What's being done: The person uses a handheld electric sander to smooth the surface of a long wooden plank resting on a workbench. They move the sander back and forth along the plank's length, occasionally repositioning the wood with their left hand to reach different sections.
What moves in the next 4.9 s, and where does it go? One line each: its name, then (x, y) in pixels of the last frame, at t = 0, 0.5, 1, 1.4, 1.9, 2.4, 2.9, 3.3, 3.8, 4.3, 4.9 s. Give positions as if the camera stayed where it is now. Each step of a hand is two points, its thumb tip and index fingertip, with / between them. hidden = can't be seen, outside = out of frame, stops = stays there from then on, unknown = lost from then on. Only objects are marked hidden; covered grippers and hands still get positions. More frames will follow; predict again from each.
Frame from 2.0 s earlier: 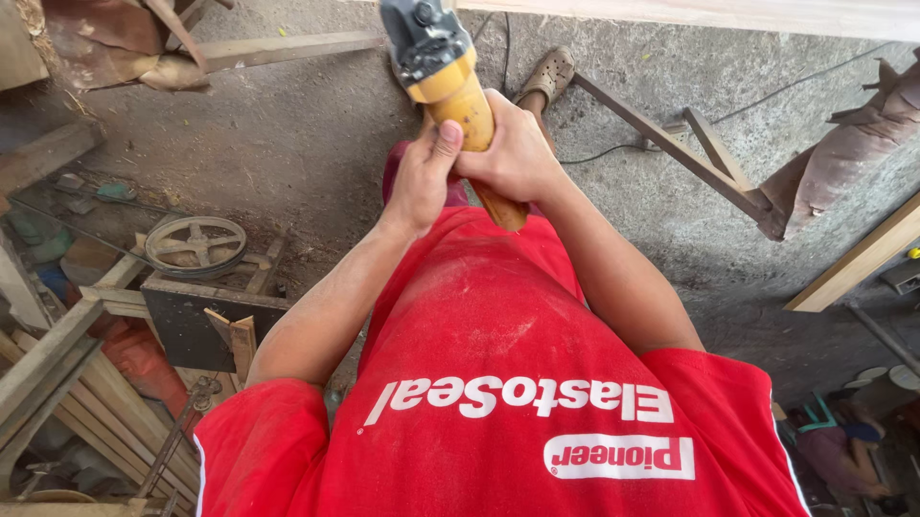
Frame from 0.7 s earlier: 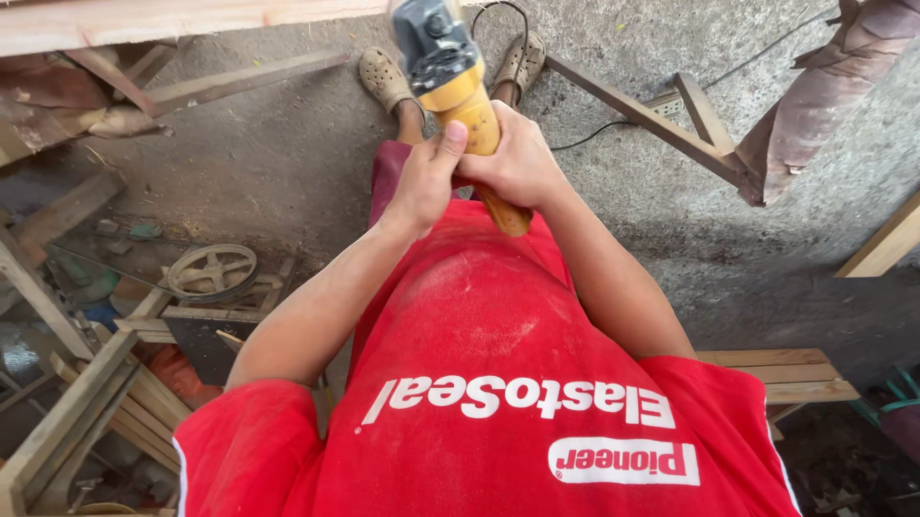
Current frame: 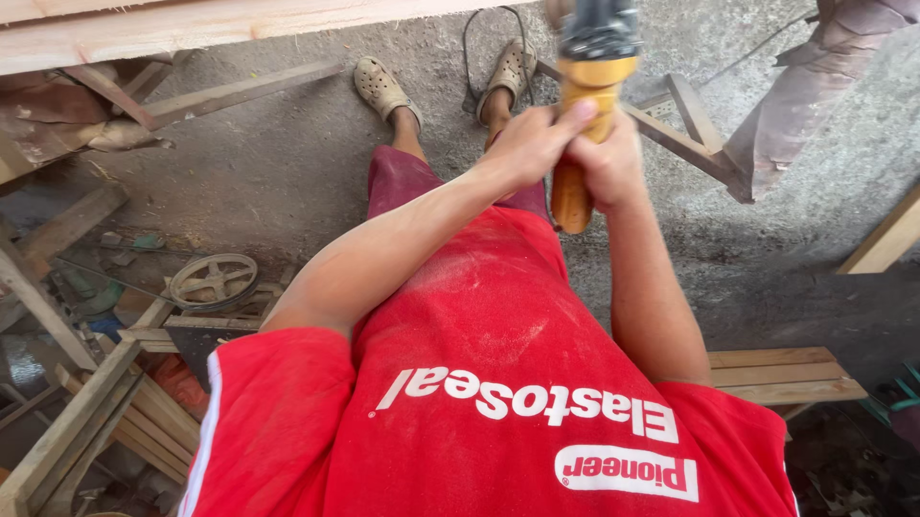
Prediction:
yellow and black electric sander: (592, 83) (609, 99) (581, 98) (679, 97) (589, 113) (664, 114) (565, 103) (586, 94) (573, 84) (580, 104) (675, 102)
left hand: (584, 104)/(576, 123) (597, 124)/(601, 142) (583, 120)/(587, 131) (672, 114)/(650, 141) (597, 134)/(594, 144) (658, 137)/(632, 149) (560, 124)/(574, 131) (583, 114)/(589, 127) (566, 107)/(583, 124) (572, 125)/(582, 135) (664, 123)/(662, 137)
right hand: (564, 128)/(564, 108) (584, 148)/(592, 127) (570, 149)/(582, 122) (660, 134)/(665, 112) (579, 163)/(593, 139) (633, 155)/(635, 128) (550, 154)/(556, 119) (567, 143)/(570, 108) (555, 137)/(563, 105) (564, 151)/(571, 118) (655, 146)/(662, 117)

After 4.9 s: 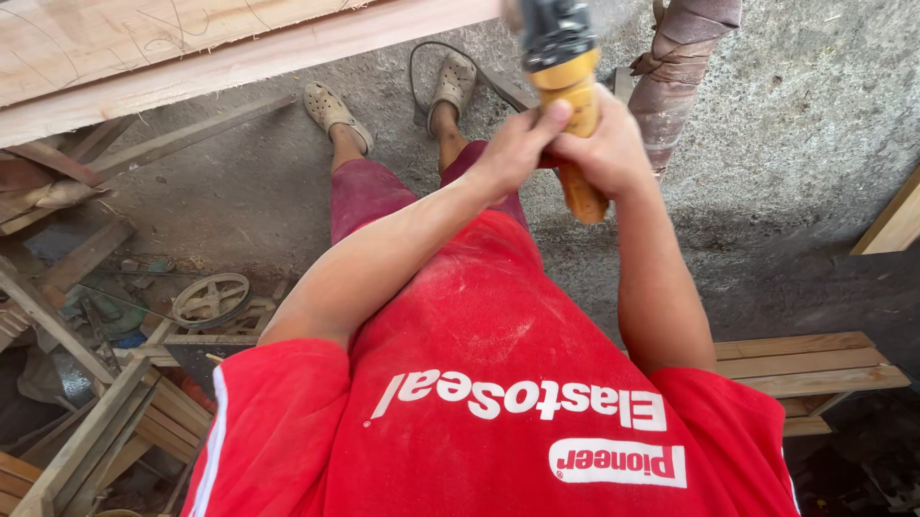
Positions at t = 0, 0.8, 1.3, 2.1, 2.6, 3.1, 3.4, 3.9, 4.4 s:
yellow and black electric sander: (566, 82) (542, 103) (552, 96) (700, 40) (452, 45) (304, 110) (234, 125) (270, 126) (222, 148)
left hand: (558, 107)/(578, 119) (444, 130)/(431, 104) (305, 59)/outside (306, 60)/outside (416, 114)/(416, 114) (314, 139)/(366, 120) (237, 157)/(290, 127) (267, 155)/(323, 128) (225, 179)/(281, 154)
right hand: (549, 134)/(557, 101) (524, 156)/(542, 121) (530, 149)/(542, 119) (666, 90)/(666, 68) (455, 114)/(458, 84) (320, 166)/(321, 134) (267, 172)/(271, 134) (283, 178)/(283, 140) (248, 198)/(260, 156)

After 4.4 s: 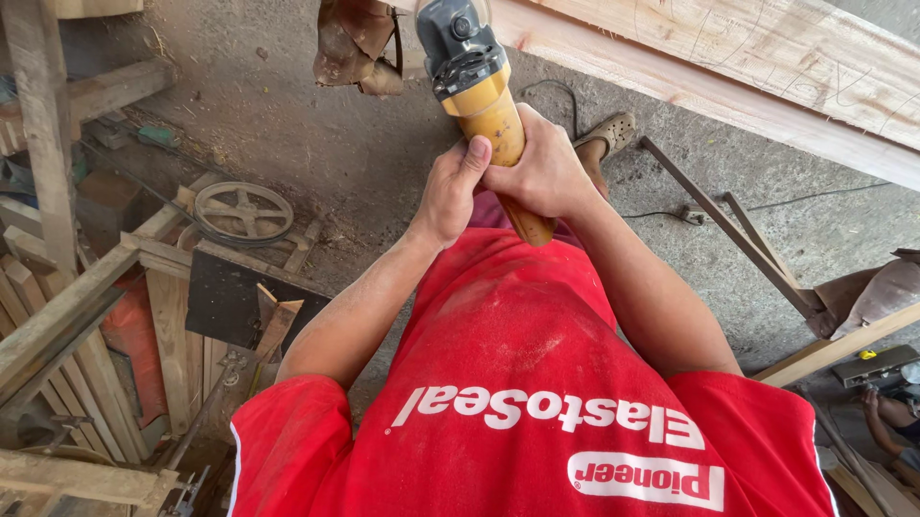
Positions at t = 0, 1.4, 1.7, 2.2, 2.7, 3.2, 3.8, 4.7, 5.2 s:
yellow and black electric sander: (480, 103) (614, 161) (577, 155) (597, 153) (596, 151) (563, 118) (668, 175) (652, 158) (722, 196)
left hand: (479, 140)/(506, 139) (609, 188)/(608, 194) (568, 186)/(578, 186) (590, 181)/(597, 191) (587, 176)/(594, 179) (551, 152)/(566, 157) (653, 194)/(632, 192) (637, 176)/(637, 189) (712, 212)/(682, 215)
right hand: (476, 167)/(500, 134) (589, 208)/(596, 183) (558, 206)/(570, 171) (579, 206)/(589, 177) (577, 199)/(592, 163) (549, 180)/(569, 154) (635, 209)/(638, 187) (625, 196)/(635, 178) (688, 220)/(692, 207)

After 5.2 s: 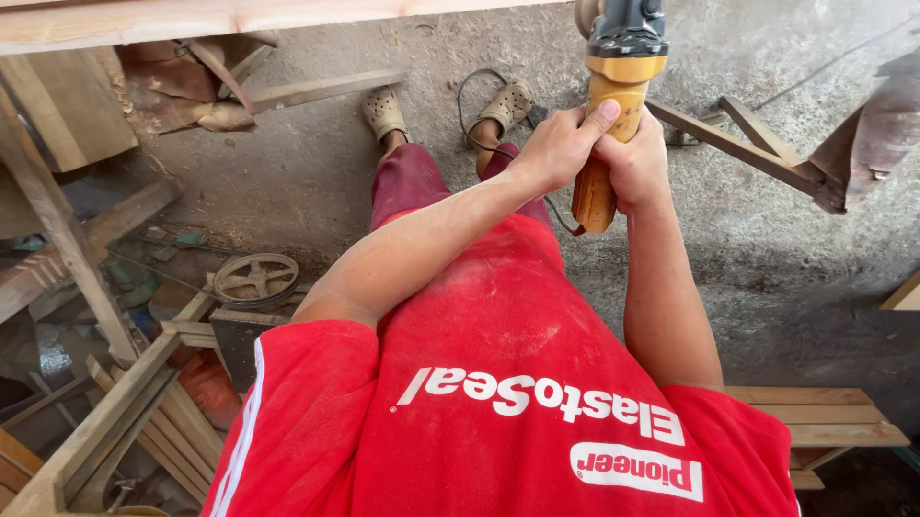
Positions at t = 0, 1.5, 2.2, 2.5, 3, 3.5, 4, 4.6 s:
yellow and black electric sander: (622, 80) (452, 93) (627, 94) (523, 99) (674, 113) (606, 115) (691, 129) (560, 124)
left hand: (609, 105)/(605, 124) (443, 128)/(472, 136) (610, 115)/(605, 138) (519, 123)/(534, 134) (662, 132)/(650, 153) (592, 137)/(595, 150) (674, 152)/(650, 171) (550, 144)/(563, 155)
right hand: (590, 127)/(596, 110) (444, 152)/(463, 126) (594, 127)/(599, 109) (516, 146)/(534, 126) (648, 147)/(656, 128) (585, 157)/(593, 129) (663, 161)/(667, 143) (542, 168)/(553, 143)

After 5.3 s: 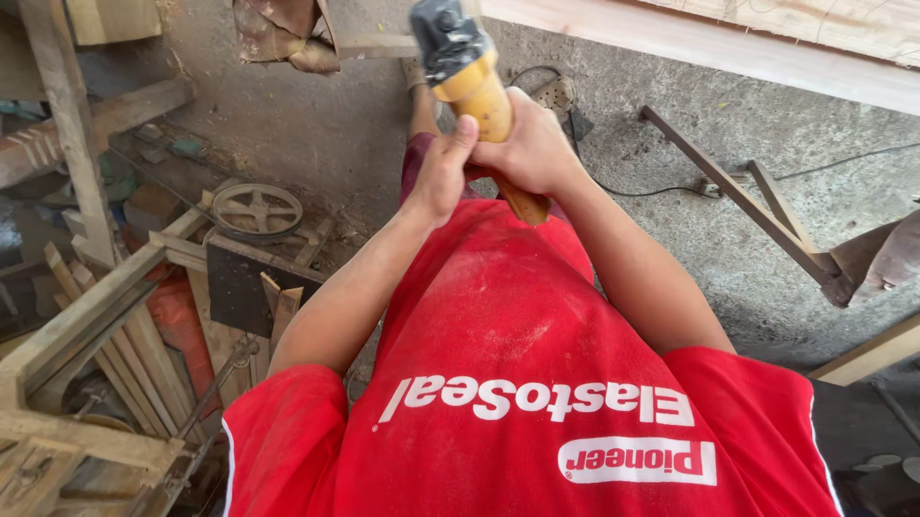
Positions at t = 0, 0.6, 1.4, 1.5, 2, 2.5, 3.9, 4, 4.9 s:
yellow and black electric sander: (469, 86) (606, 120) (746, 174) (706, 161) (735, 161) (675, 110) (714, 111) (756, 129) (539, 57)
left hand: (463, 121)/(500, 130) (598, 145)/(609, 164) (732, 192)/(697, 199) (685, 179)/(667, 191) (571, 116)/(562, 87) outside outside outside (533, 98)/(563, 98)
right hand: (465, 143)/(496, 117) (587, 169)/(604, 150) (714, 203)/(720, 183) (678, 193)/(687, 167) (691, 193)/(707, 172) (648, 160)/(665, 137) (693, 166)/(712, 143) (717, 176)/(723, 154) (524, 119)/(532, 86)

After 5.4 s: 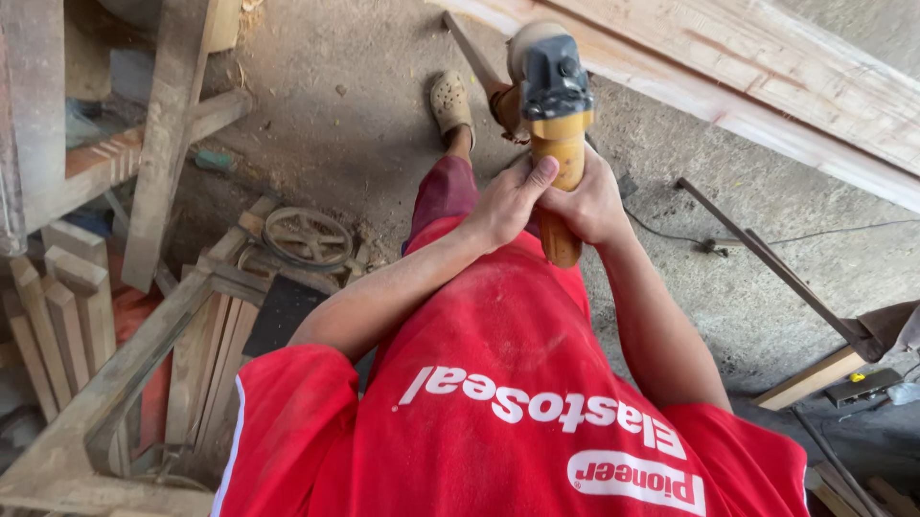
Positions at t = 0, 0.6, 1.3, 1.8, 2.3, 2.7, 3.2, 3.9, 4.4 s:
yellow and black electric sander: (556, 135) (515, 130) (578, 147) (558, 145) (646, 182) (588, 162) (676, 203) (523, 128) (536, 137)
left hand: (545, 160)/(560, 154) (508, 160)/(526, 153) (570, 168)/(580, 174) (549, 170)/(561, 168) (639, 203)/(634, 216) (585, 190)/(588, 193) (661, 220)/(644, 235) (520, 159)/(535, 159) (532, 167)/(542, 169)
right hand: (527, 181)/(538, 147) (501, 186)/(522, 160) (556, 195)/(565, 168) (541, 196)/(557, 161) (623, 224)/(630, 200) (572, 213)/(589, 186) (642, 235)/(651, 213) (511, 188)/(528, 153) (522, 197)/(541, 162)

